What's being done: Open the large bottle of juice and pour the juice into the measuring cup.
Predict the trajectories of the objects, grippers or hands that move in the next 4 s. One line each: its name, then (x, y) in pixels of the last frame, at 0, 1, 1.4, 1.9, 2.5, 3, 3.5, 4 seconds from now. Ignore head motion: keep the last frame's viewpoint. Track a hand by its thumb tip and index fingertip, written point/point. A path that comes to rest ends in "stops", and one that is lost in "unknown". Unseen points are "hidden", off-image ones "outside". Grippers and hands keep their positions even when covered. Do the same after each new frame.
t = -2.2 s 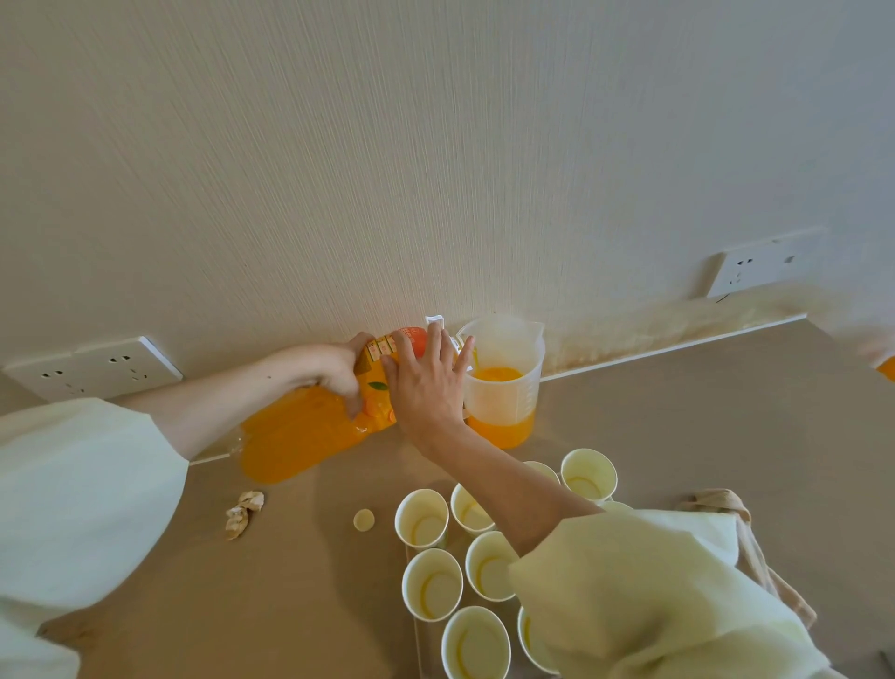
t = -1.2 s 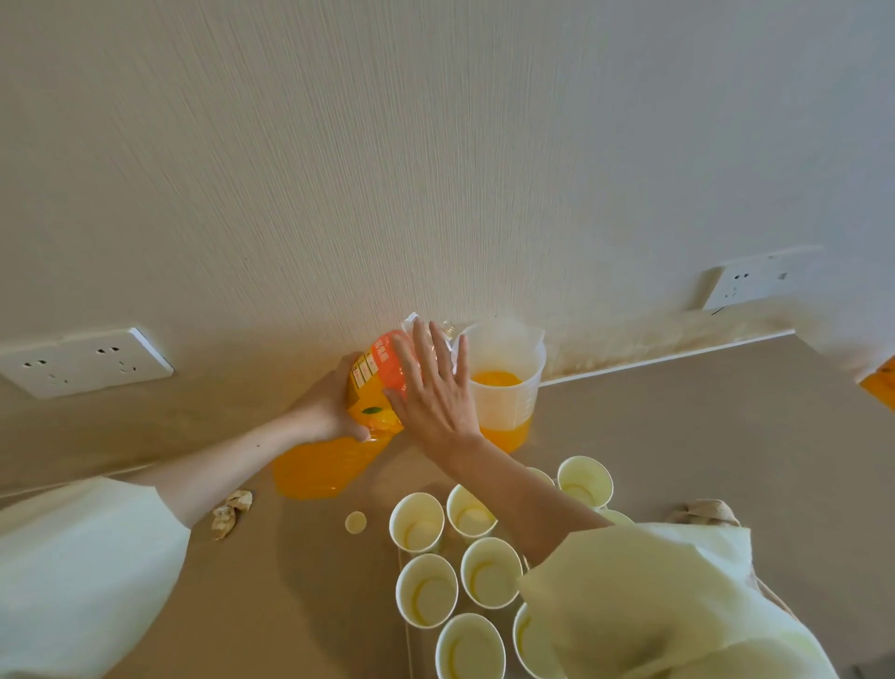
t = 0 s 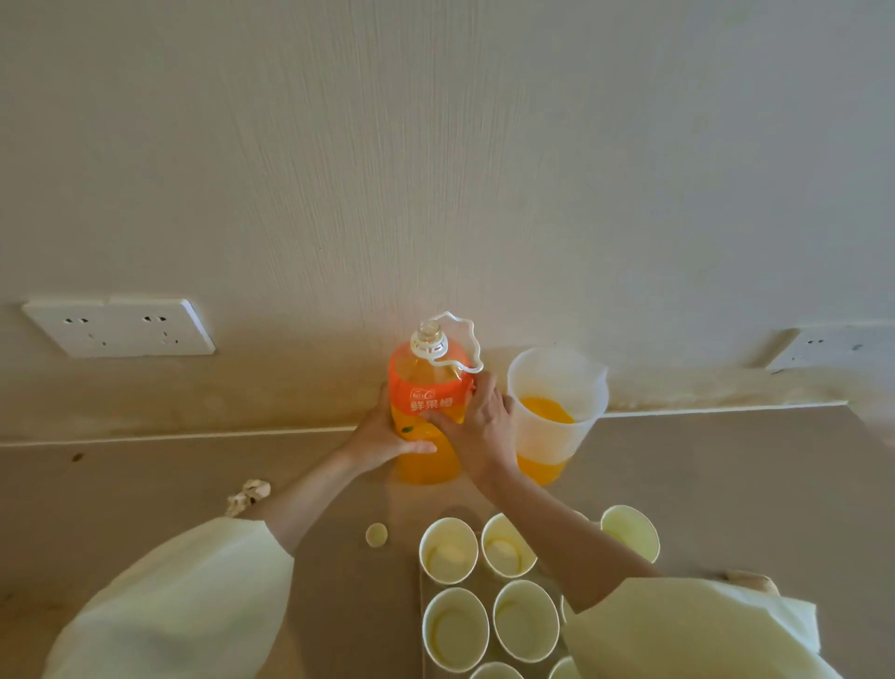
large orange juice bottle: (427, 413) (423, 430) (429, 435) (434, 431) (434, 432) (439, 432) stops
white bottle cap: (376, 535) (364, 389) (423, 323) (429, 323) hidden hidden hidden hidden
left hand: (441, 448)/(417, 388) (380, 392)/(364, 375) (440, 328)/(428, 313) (428, 337)/(440, 314) (439, 330)/(418, 331) (464, 331)/(461, 329) (442, 320)/(419, 328) (437, 327)/(428, 327)
right hand: (421, 407)/(466, 385) (417, 409)/(465, 376) (413, 388)/(462, 355) (415, 387)/(461, 361) (417, 387)/(463, 359) (417, 390)/(463, 355) (402, 396)/(462, 359) (397, 380)/(455, 354)

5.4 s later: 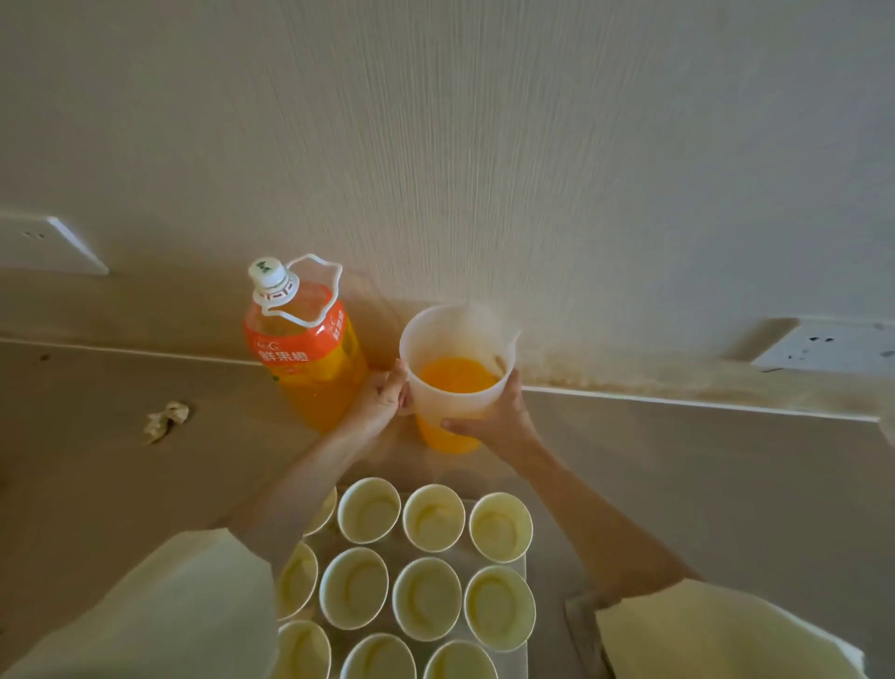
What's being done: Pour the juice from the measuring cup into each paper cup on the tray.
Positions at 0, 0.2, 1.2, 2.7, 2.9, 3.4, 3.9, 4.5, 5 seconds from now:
translucent plastic measuring cup: (456, 379) (463, 372) (466, 499) (404, 631) (403, 629) (404, 622) stops
left hand: (406, 347)/(406, 404) (418, 347)/(406, 394) (398, 410)/(349, 471) (385, 550)/(311, 591) (392, 550)/(315, 586) (409, 543)/(322, 567) (406, 539)/(317, 565) (409, 540)/(320, 566) (408, 540)/(322, 573)
right hand: (439, 429)/(495, 358) (440, 425)/(498, 348) (440, 523)/(492, 414) outside/(445, 544) (414, 669)/(443, 552) (413, 640)/(448, 556) (409, 635)/(445, 549) (404, 639)/(438, 553) (412, 640)/(438, 554)

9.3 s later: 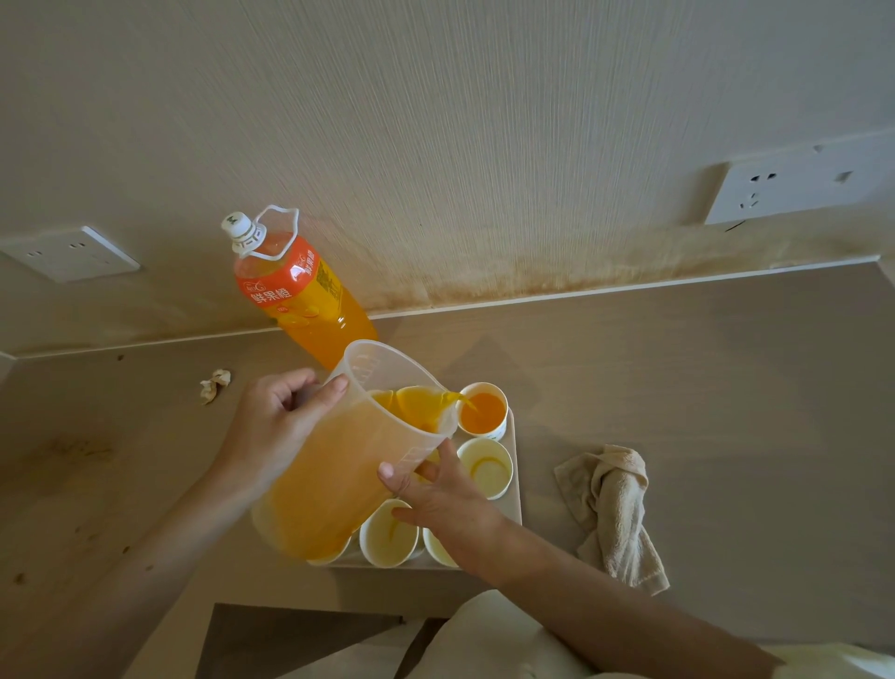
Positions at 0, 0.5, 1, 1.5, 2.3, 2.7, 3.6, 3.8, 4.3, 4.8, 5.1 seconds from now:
translucent plastic measuring cup: (354, 449) (353, 450) (353, 450) (354, 449) (353, 446) (357, 441) (362, 432) (358, 436) (334, 497) (338, 582) (371, 588)
left hand: (346, 380)/(295, 419) (344, 382)/(293, 421) (345, 381)/(292, 418) (346, 381)/(292, 418) (340, 378)/(288, 416) (348, 373)/(294, 408) (335, 370)/(293, 415) (322, 375)/(296, 419) (292, 437)/(280, 478) (303, 512)/(289, 554) (342, 524)/(315, 559)
right hand: (372, 469)/(404, 425) (369, 469)/(401, 426) (374, 469)/(402, 424) (374, 467)/(403, 423) (368, 462)/(401, 419) (374, 458)/(406, 412) (372, 456)/(406, 408) (369, 464)/(403, 409) (352, 527)/(392, 452) (348, 599)/(404, 510) (376, 620)/(415, 519)

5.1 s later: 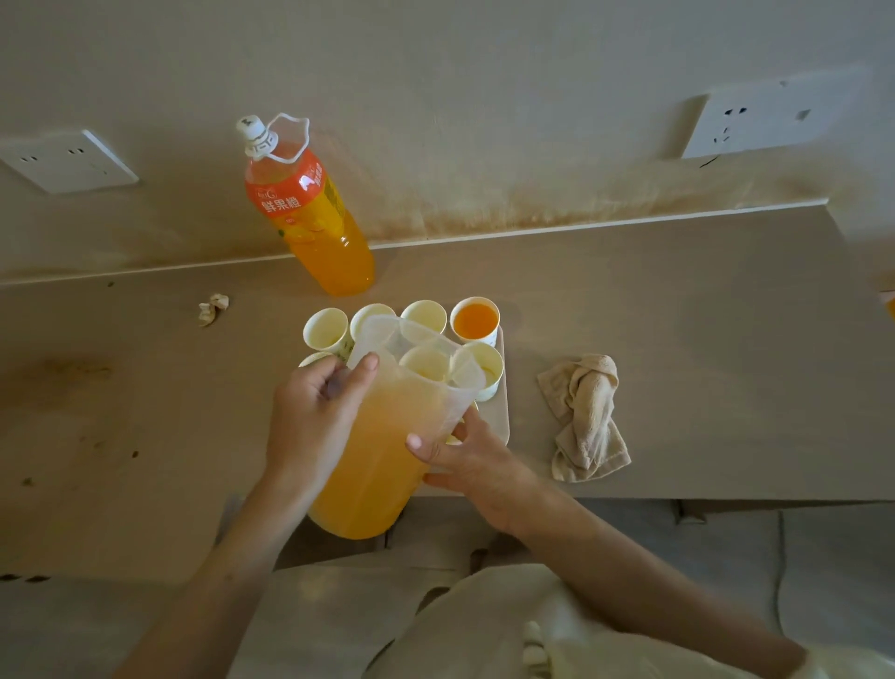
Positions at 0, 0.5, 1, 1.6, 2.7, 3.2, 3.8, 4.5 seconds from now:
translucent plastic measuring cup: (392, 427) (405, 437) (408, 434) (410, 432) (405, 433) stops
left hand: (374, 359)/(343, 405) (393, 366)/(364, 415) (399, 357)/(366, 406) (400, 351)/(370, 401) (397, 351)/(363, 400) (392, 353)/(360, 402) (389, 349)/(363, 399) (390, 346)/(361, 395)
right hand: (400, 441)/(422, 393) (415, 439)/(428, 400) (421, 433)/(427, 400) (424, 424)/(430, 397) (420, 427)/(424, 402) (415, 429)/(421, 402) stops

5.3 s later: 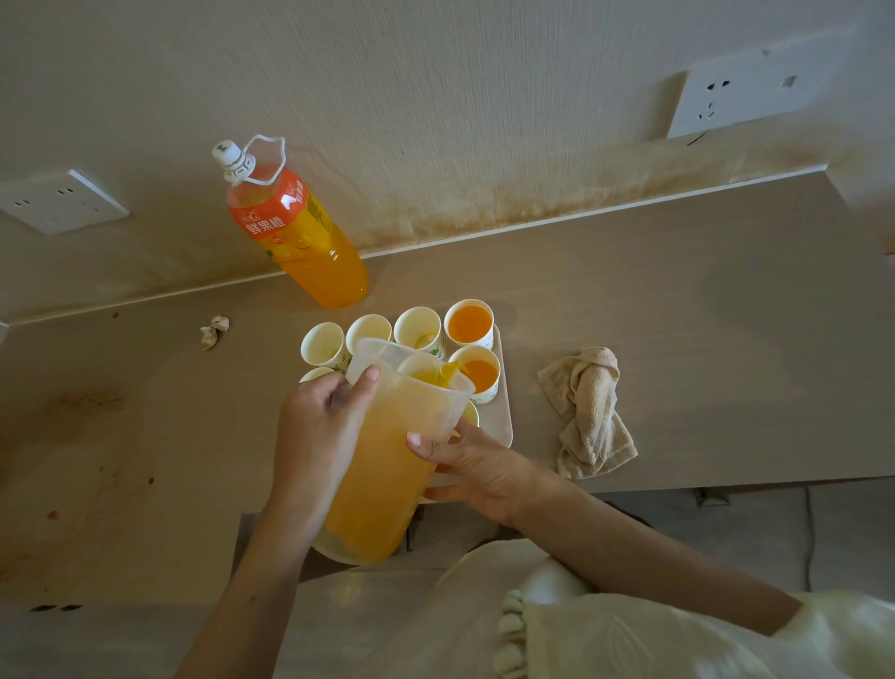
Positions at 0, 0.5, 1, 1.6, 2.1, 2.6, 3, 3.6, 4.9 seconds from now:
right hand: (403, 444)/(412, 412) (402, 444)/(411, 414) (402, 441)/(410, 412) (399, 443)/(410, 413) (403, 443)/(411, 412) (400, 446)/(410, 414) (401, 444)/(410, 414) (400, 447)/(405, 415) (402, 430)/(423, 389)

